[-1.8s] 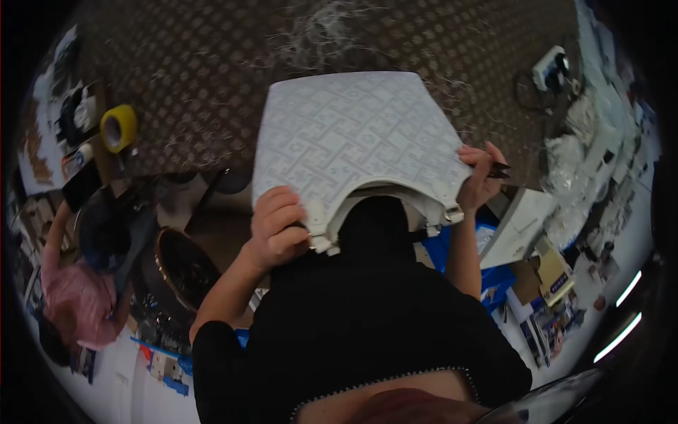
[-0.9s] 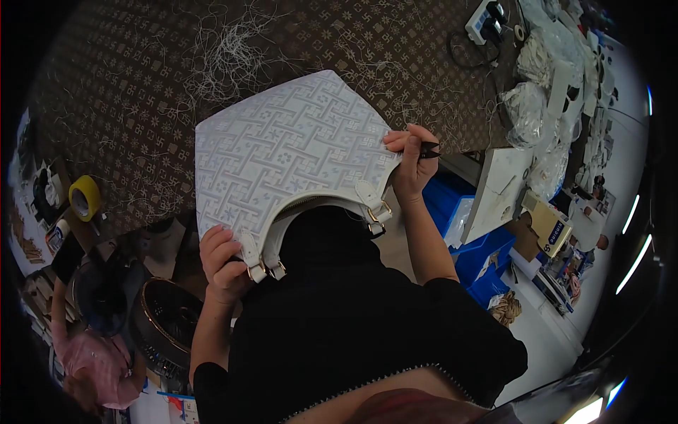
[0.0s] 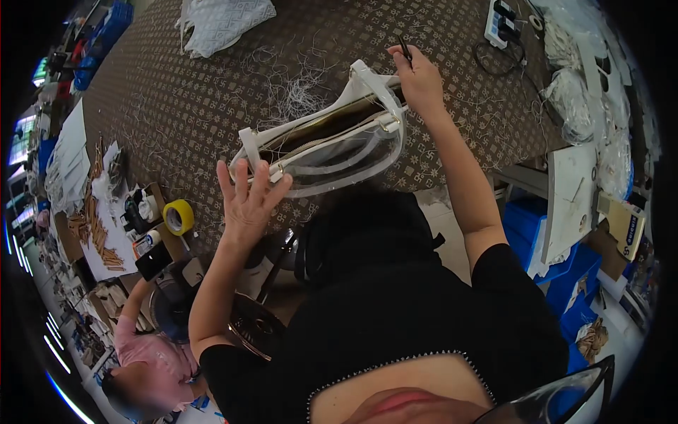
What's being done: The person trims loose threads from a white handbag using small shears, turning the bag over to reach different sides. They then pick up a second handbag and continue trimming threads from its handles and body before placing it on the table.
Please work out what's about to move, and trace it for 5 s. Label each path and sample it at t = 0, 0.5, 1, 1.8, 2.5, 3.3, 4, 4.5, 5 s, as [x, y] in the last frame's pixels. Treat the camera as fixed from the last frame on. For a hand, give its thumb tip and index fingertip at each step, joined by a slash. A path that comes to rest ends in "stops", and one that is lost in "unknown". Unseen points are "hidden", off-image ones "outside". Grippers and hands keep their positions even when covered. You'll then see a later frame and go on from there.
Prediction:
white patterned handbag: [326, 132] [325, 127] [322, 118] [326, 109] [321, 108] [326, 110] [355, 113] [353, 110] [358, 107]
small black thread shears: [407, 53] [398, 46] [392, 32] [387, 29] [386, 28] [393, 34] [448, 118] [414, 132] [415, 129]
left hand: [267, 186]/[287, 173] [152, 121]/[126, 110] [263, 143]/[265, 110] [222, 73]/[243, 82] [222, 75]/[241, 81] [214, 84]/[210, 86] [368, 88]/[383, 106] [371, 94]/[380, 105] [372, 103]/[379, 109]
right hand: [399, 53]/[395, 53] [396, 48]/[390, 48] [388, 37]/[384, 38] [385, 35]/[382, 36] [384, 33]/[381, 33] [389, 37]/[384, 35] [431, 109]/[423, 109] [390, 131]/[383, 131] [392, 127]/[385, 131]

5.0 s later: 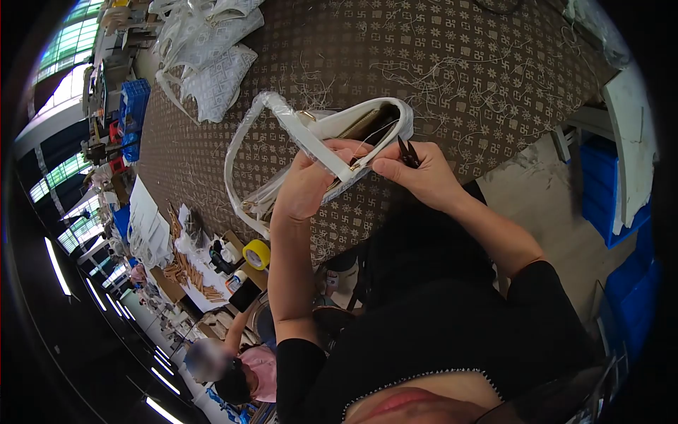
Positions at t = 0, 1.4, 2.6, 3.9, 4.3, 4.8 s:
white patterned handbag: [334, 159] [326, 169] [310, 182] [315, 183] [280, 225] [323, 189]
small black thread shears: [408, 154] [420, 168] [387, 175] [280, 193] [392, 245] [473, 141]
left hand: [345, 149]/[361, 146] [329, 142]/[347, 137] [254, 208]/[277, 197] [268, 225]/[274, 203] [301, 239]/[220, 226] [293, 216]/[280, 196]
right hand: [377, 166]/[375, 168] [385, 174]/[383, 150] [341, 157]/[339, 147] [276, 211]/[279, 213] [346, 218]/[327, 213] [428, 122]/[411, 102]

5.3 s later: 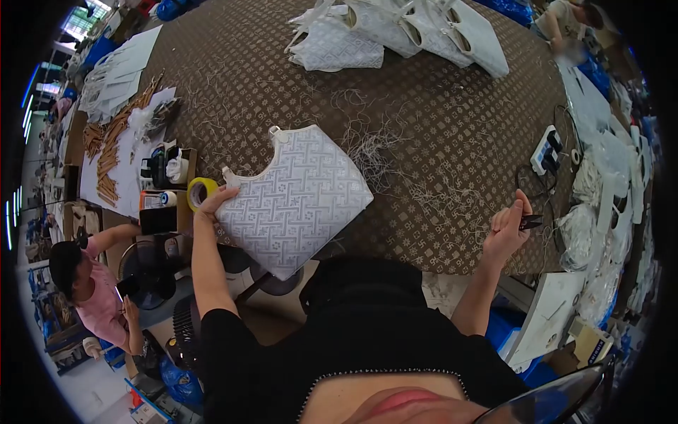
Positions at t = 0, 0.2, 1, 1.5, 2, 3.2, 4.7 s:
white patterned handbag: [297, 201] [291, 200] [262, 178] stops
white patterned handbag: [479, 40] [479, 40] [479, 40] [479, 40] [487, 73] [380, 170] [371, 179]
small black thread shears: [530, 222] [520, 214] [487, 184] [488, 192] [519, 209] hidden [465, 210]
left hand: [235, 189]/[240, 187] [242, 192]/[242, 192] [297, 183]/[287, 159] [463, 25]/[441, 4] outside/[523, 4] [311, 233]/[334, 225] [383, 198]/[387, 226]
right hand: [520, 203]/[518, 190] [510, 196]/[506, 184] [474, 169]/[470, 162] [480, 177]/[477, 173] [514, 191]/[512, 184] [444, 227]/[453, 206] [447, 202]/[448, 197]

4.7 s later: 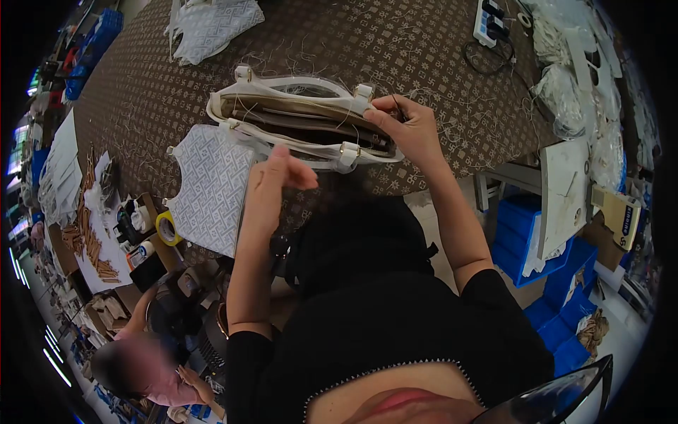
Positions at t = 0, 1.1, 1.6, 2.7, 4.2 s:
white patterned handbag: [307, 127] [312, 140] [325, 153] [335, 154] [332, 118]
small black thread shears: [399, 112] [425, 174] [404, 191] [410, 200] [429, 84]
left hand: [282, 149]/[310, 174] [369, 181]/[375, 169] [376, 200]/[382, 195] [391, 205]/[396, 203] [393, 151]/[378, 141]
right hand: [371, 114]/[373, 107] [416, 165]/[406, 162] [407, 194]/[391, 197] [413, 195]/[407, 209] [414, 84]/[402, 87]

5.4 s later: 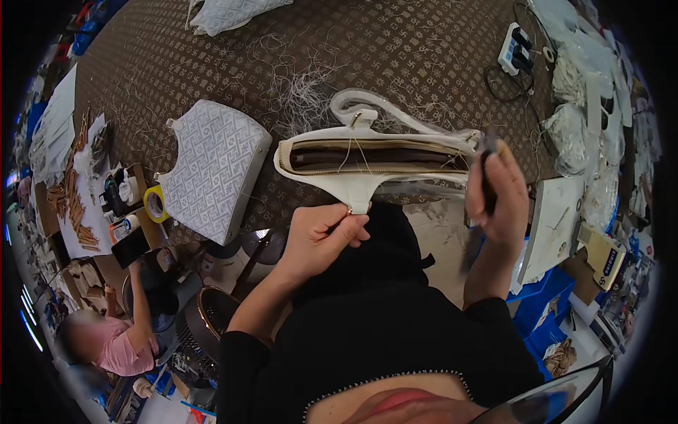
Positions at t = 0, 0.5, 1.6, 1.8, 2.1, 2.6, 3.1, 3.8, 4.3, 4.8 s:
white patterned handbag: [373, 165] [382, 175] [382, 177] [377, 176] [360, 169] [346, 167] [390, 187] stops
small black thread shears: [488, 170] [401, 228] [494, 219] [429, 185] [394, 163] [382, 144] [345, 178] [348, 195] stops
left hand: [362, 217]/[363, 228] [375, 235]/[372, 240] [377, 239]/[371, 241] [371, 226]/[366, 231] [337, 215]/[305, 219] [287, 131]/[294, 143] [311, 160]/[331, 166] [312, 165]/[329, 170] stops
right hand: [495, 154]/[475, 155] [410, 229]/[399, 239] [506, 214]/[487, 212] [432, 176]/[416, 177] [392, 166]/[377, 156] [383, 150]/[368, 143] [343, 180]/[347, 176] [354, 195]/[356, 192] unknown

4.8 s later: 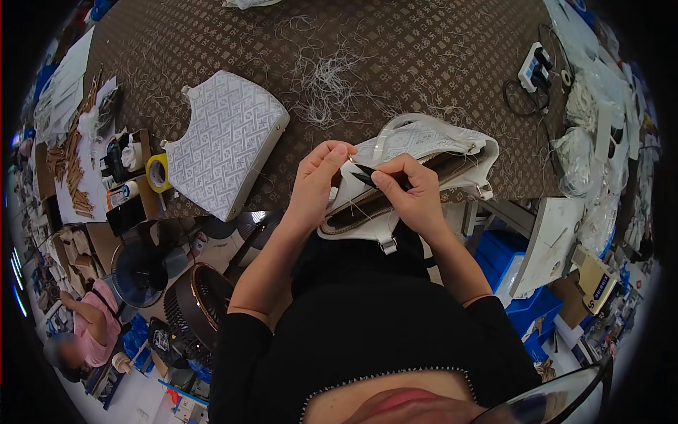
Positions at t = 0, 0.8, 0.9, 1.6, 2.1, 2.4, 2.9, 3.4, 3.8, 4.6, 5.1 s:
white patterned handbag: [416, 178] [407, 183] [407, 182] [416, 179] [399, 177] [368, 179] [397, 180] [392, 193] stops
small black thread shears: [371, 177] [504, 175] [497, 181] [402, 177] [552, 186] [457, 145] [465, 142] [461, 181] [447, 179] stops
left hand: [339, 146]/[356, 152] [346, 144]/[360, 151] [345, 141]/[359, 148] [352, 148]/[364, 155] [329, 132]/[344, 140] [305, 128]/[298, 133] [447, 172]/[432, 154] [437, 136]/[435, 159] [432, 142]/[436, 160] [430, 144]/[433, 164] [430, 139]/[419, 161]
right hand: [377, 176]/[381, 174] [525, 166]/[515, 159] [506, 159]/[503, 153] [376, 188]/[384, 188] [529, 181]/[509, 173] [446, 143]/[450, 135] [455, 140]/[459, 128] [462, 177]/[462, 170] [451, 180]/[455, 174] [451, 181]/[456, 175] [450, 185]/[455, 181]

